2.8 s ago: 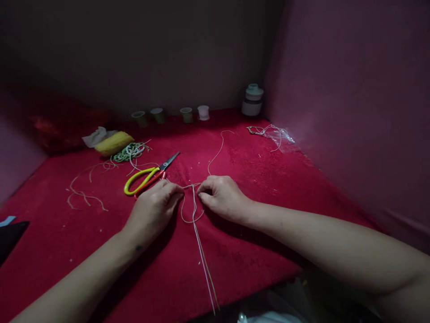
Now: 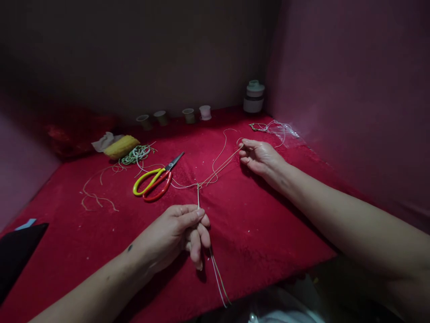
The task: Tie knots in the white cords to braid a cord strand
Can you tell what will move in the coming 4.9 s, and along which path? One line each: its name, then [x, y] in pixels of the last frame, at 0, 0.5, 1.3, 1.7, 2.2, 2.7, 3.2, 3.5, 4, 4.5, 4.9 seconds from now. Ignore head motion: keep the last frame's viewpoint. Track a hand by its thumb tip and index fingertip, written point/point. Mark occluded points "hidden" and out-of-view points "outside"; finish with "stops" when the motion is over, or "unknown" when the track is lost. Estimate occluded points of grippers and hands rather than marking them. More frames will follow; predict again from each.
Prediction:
left hand: [206, 213]/[210, 227] [205, 211]/[209, 225] [198, 197]/[205, 194] [203, 197]/[209, 198] [205, 198]/[208, 200] [205, 199]/[207, 200] [205, 199]/[207, 200] [205, 199]/[207, 200] [205, 199]/[207, 199] [205, 200]/[206, 200] [203, 200]/[209, 199]
right hand: [243, 142]/[245, 142] [255, 135]/[258, 134] [221, 168]/[212, 163] [209, 181]/[206, 186] [211, 183]/[204, 186] [202, 182]/[201, 183] [206, 186]/[201, 188] [205, 186]/[202, 190] [205, 183]/[202, 185] [205, 182]/[204, 185] [211, 185]/[210, 188]

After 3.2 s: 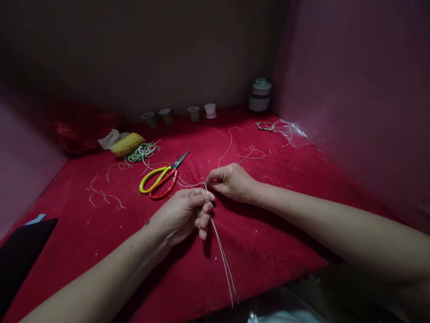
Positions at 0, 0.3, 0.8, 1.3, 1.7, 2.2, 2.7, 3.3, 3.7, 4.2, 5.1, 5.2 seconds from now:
left hand: [212, 198]/[215, 199] [212, 198]/[215, 199] [213, 198]/[215, 198] [213, 199]/[213, 199] [211, 199]/[216, 198] [215, 203]/[220, 190] [207, 214]/[205, 226] [188, 191]/[183, 203] [196, 189]/[196, 196] [195, 186]/[192, 199] [204, 187]/[200, 185] [199, 184]/[194, 181]
right hand: [212, 184]/[207, 187] [212, 185]/[208, 189] [211, 182]/[208, 184] [212, 181]/[210, 183] [217, 184]/[216, 187] [216, 187]/[219, 187] [219, 185]/[225, 186] [214, 183]/[217, 183] [222, 189]/[209, 183] [225, 190]/[211, 185] [210, 184]/[214, 190] [212, 181]/[215, 188]

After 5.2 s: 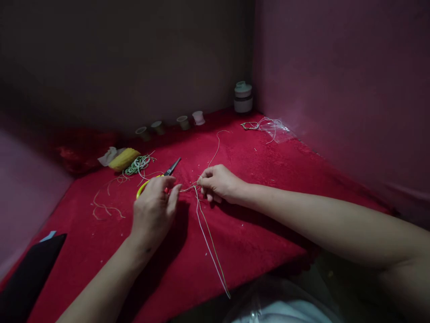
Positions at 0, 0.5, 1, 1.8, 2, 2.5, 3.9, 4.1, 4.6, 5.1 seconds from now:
left hand: [185, 189]/[182, 186] [198, 203]/[201, 211] [198, 203]/[198, 212] [187, 194]/[191, 194] [193, 195]/[200, 196] [200, 196]/[198, 203] [198, 195]/[196, 203] [199, 194]/[196, 205] [201, 194]/[197, 206] [198, 195]/[200, 198]
right hand: [199, 184]/[202, 190] [205, 182]/[206, 186] [233, 146]/[234, 143] [222, 159]/[215, 155] [199, 186]/[199, 185] [200, 186]/[200, 190] [203, 185]/[200, 188] [202, 185]/[200, 189] [199, 186]/[200, 189] [202, 190]/[204, 195]

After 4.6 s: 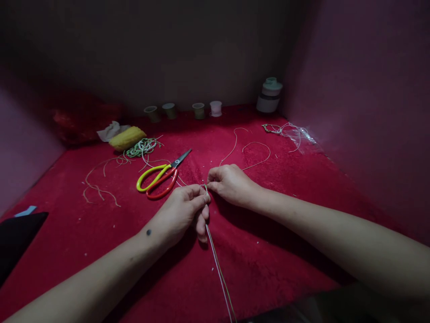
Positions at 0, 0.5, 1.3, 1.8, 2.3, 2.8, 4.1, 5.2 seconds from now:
left hand: [216, 197]/[210, 209] [213, 197]/[213, 200] [222, 218]/[229, 216] [146, 193]/[139, 213] [187, 196]/[182, 201] [194, 204]/[193, 202] [205, 208]/[204, 220] [193, 191]/[194, 194]
right hand: [211, 185]/[211, 189] [215, 190]/[217, 197] [217, 186]/[221, 190] [223, 190]/[229, 187] [226, 189]/[213, 190] [217, 193]/[205, 189] [221, 178]/[220, 182] [278, 134]/[276, 127]

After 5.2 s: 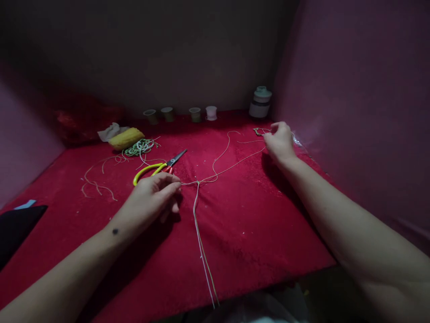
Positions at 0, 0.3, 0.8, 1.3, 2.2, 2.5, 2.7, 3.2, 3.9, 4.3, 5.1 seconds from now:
left hand: [186, 186]/[186, 190] [201, 192]/[206, 194] [206, 192]/[203, 199] [205, 193]/[200, 203] [204, 194]/[202, 199] [200, 193]/[198, 191] [198, 199]/[204, 195] [212, 203]/[217, 204] unknown
right hand: [266, 137]/[264, 131] [211, 173]/[207, 173] [209, 179]/[205, 182] [206, 181]/[204, 184] [211, 186]/[212, 192] [208, 185]/[211, 190] [208, 185]/[210, 188] [203, 184]/[206, 185] [206, 185]/[209, 187] [210, 184]/[202, 184] [203, 190]/[198, 186]

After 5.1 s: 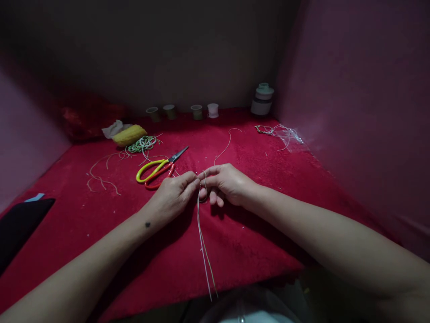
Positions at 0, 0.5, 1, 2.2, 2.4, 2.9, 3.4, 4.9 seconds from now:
left hand: [201, 182]/[197, 194] [196, 190]/[191, 208] [203, 200]/[205, 210] [205, 189]/[204, 195] [207, 189]/[203, 200] [206, 190]/[202, 198] [205, 191]/[203, 197] [205, 189]/[201, 203]
right hand: [203, 185]/[199, 181] [210, 173]/[212, 174] [235, 149]/[234, 151] [204, 178]/[204, 181] [205, 180]/[203, 183] [207, 179]/[205, 183] [209, 178]/[204, 180] [205, 181]/[206, 186]

